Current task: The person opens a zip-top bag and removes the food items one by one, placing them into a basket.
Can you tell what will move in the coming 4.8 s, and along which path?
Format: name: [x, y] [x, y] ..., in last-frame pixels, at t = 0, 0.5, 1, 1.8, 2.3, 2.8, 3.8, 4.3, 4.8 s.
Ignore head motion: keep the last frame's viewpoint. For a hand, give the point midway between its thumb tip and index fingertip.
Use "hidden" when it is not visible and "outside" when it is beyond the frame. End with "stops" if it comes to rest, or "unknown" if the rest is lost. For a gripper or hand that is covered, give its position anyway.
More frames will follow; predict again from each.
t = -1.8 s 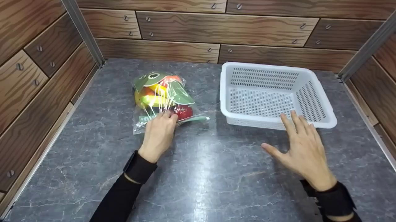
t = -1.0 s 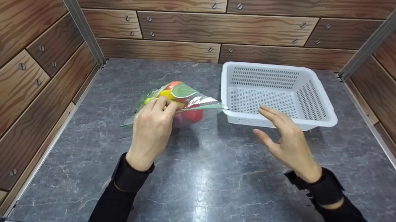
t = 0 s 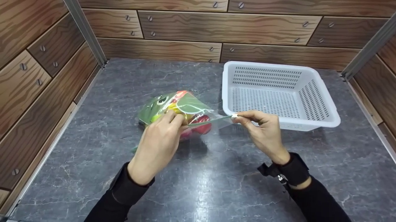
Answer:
clear zip-top bag with green print: [178, 115] [177, 118] [177, 118] [176, 119] [185, 116] [187, 119] [190, 120] stops
greenish-yellow banana: [160, 118] [173, 125] stops
golden-yellow banana: [174, 108] [180, 113] stops
glossy red tomato: [202, 125] [213, 129] stops
left hand: [193, 130] [216, 142] [235, 123] [219, 127] [200, 134] [175, 136] [172, 128] [174, 129] [182, 138]
right hand: [240, 121] [243, 120] [241, 124] [244, 121] [248, 118] [252, 115] [255, 119] [224, 147] [232, 140]

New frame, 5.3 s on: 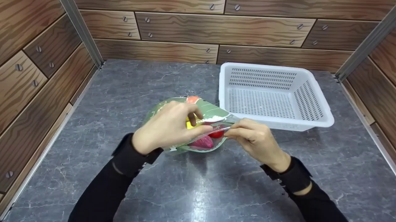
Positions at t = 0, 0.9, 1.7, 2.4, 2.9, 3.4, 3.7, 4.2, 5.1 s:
clear zip-top bag with green print: [192, 125] [198, 127] [197, 130] [198, 132] [196, 132] [197, 133] [197, 133] [199, 134] [200, 135]
greenish-yellow banana: [184, 126] [184, 126] [184, 126] hidden hidden [192, 136] [194, 135] [225, 132] [268, 100]
left hand: [211, 131] [199, 109] [203, 113] [201, 111] [199, 111] stops
right hand: [231, 138] [236, 153] [212, 147] unknown

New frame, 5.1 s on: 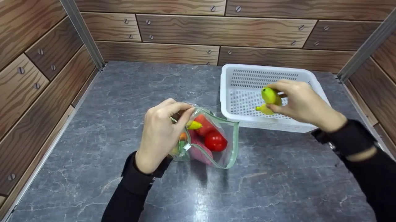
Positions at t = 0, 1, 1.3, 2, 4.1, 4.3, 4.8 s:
greenish-yellow banana: [270, 102] [264, 96] [261, 104] [266, 111] stops
golden-yellow banana: [194, 125] [194, 125] [194, 125] [194, 125] hidden [189, 131] [206, 137]
right hand: [271, 102] [262, 99] [260, 108] [255, 105] [194, 126] [200, 135] [221, 145]

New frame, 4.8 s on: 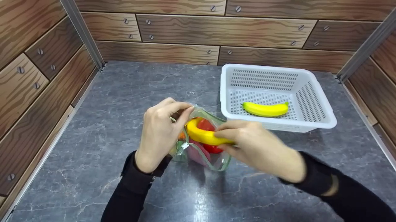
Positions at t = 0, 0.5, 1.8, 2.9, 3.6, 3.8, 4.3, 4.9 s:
golden-yellow banana: [207, 137] [242, 155] [253, 106] [247, 111] [240, 112] stops
right hand: [221, 145] [264, 160] [264, 108] [264, 117] [249, 119] [233, 139] [214, 163] [201, 166]

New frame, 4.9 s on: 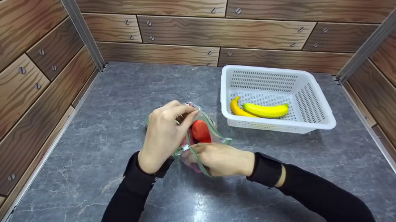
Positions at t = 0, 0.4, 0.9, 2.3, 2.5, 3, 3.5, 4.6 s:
long purple sweet potato: [192, 154] [191, 152] [197, 147] [280, 112] [277, 99] [271, 91] [263, 95] [259, 96]
right hand: [201, 167] [202, 163] [210, 154] [304, 112] [295, 101] [274, 92] [260, 97] [248, 106]

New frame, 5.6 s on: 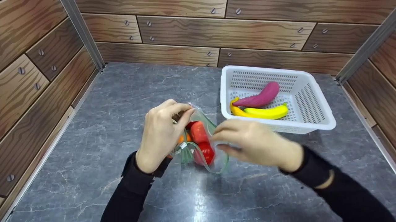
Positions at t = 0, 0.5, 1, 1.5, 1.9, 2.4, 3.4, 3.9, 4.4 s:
glossy red tomato: [204, 154] [204, 154] [206, 153] [208, 153] [209, 153] [250, 131] [298, 111] [299, 117] [295, 119]
right hand: [220, 145] [210, 154] [205, 157] [203, 155] [210, 154] [248, 137] [292, 115] [296, 120] [292, 109]

